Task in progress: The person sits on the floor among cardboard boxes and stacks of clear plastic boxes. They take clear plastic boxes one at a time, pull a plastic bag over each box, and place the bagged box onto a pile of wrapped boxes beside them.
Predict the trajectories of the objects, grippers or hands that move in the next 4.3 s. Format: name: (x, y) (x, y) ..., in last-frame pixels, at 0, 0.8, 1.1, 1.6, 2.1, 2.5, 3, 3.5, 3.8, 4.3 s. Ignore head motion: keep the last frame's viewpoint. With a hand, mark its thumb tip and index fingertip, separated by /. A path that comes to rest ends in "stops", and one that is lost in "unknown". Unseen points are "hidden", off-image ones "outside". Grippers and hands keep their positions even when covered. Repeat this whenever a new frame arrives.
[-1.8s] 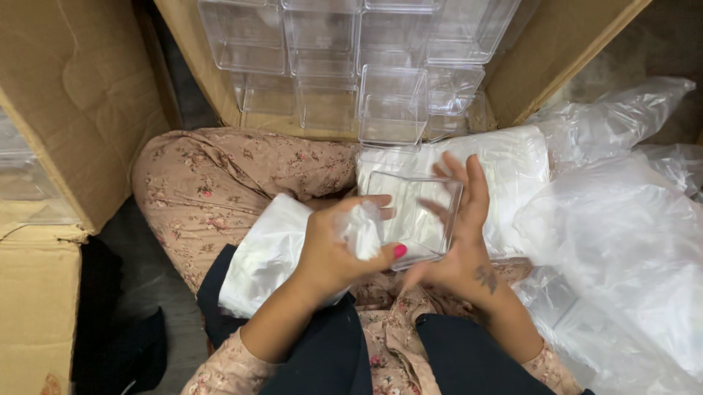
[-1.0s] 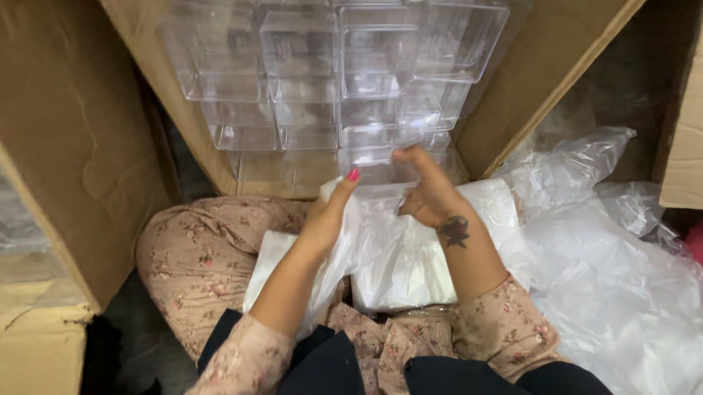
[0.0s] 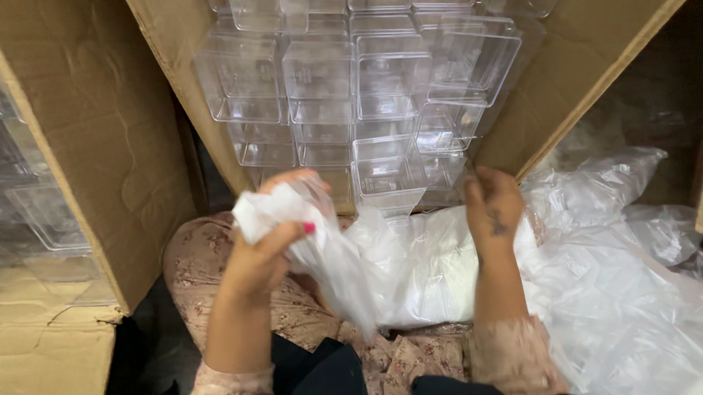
clear plastic box: (388, 167) (388, 167) (388, 167) (388, 167) (388, 167) (388, 167) (388, 167) (388, 167) (382, 171) (400, 260)
bunch of white plastic bags: (313, 244) (370, 288) (368, 293) (364, 294) (361, 286) (363, 295) (366, 303) (362, 308) (367, 297) (364, 320)
thin translucent plastic bag: hidden hidden hidden hidden (397, 262) (399, 259) (390, 273) (388, 269) (386, 244) (401, 282)
left hand: (307, 224)/(307, 180) (376, 268)/(377, 237) (381, 258)/(379, 241) (376, 257)/(351, 245) (368, 249)/(355, 240) (381, 264)/(357, 249) (383, 263)/(384, 252) (341, 241)/(335, 248) (354, 213)/(340, 190) (368, 257)/(376, 225)
right hand: (463, 181)/(471, 175) (411, 258)/(417, 225) (400, 275)/(407, 244) (392, 270)/(396, 258) (419, 250)/(425, 241) (410, 262)/(419, 227) (409, 256)/(406, 247) (453, 226)/(459, 252) (426, 204)/(433, 185) (467, 248)/(448, 255)

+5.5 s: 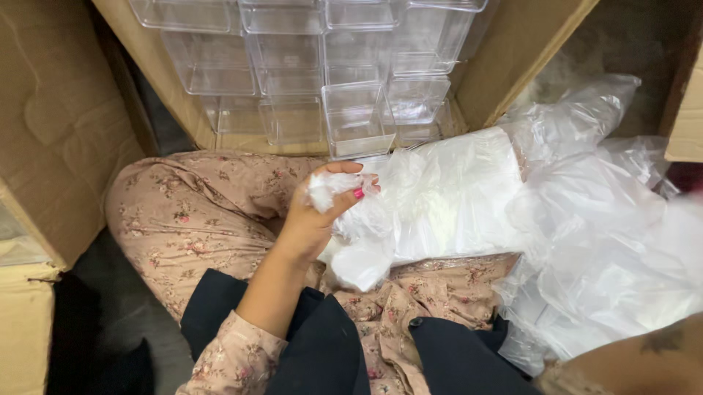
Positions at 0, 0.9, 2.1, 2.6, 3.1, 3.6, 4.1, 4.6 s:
clear plastic box: (357, 118) (357, 118) (357, 118) (374, 182) (492, 241) hidden hidden hidden
bunch of white plastic bags: (357, 225) (341, 238) (336, 234) (347, 257) (339, 226) stops
thin translucent plastic bag: hidden (366, 212) (365, 192) (375, 214) (484, 245) hidden hidden hidden
left hand: (358, 197)/(358, 170) (352, 197)/(354, 187) (336, 170)/(315, 139) (342, 193)/(340, 143) (337, 180)/(331, 158) (351, 189)/(342, 165) (342, 187)/(333, 183) (340, 188)/(340, 178)
right hand: (654, 245)/(646, 244) (386, 203)/(384, 185) (403, 146)/(411, 128) (426, 179)/(410, 175) (541, 179)/(524, 183) (664, 260)/(676, 250) (341, 209)/(345, 176) (338, 212)/(347, 166)

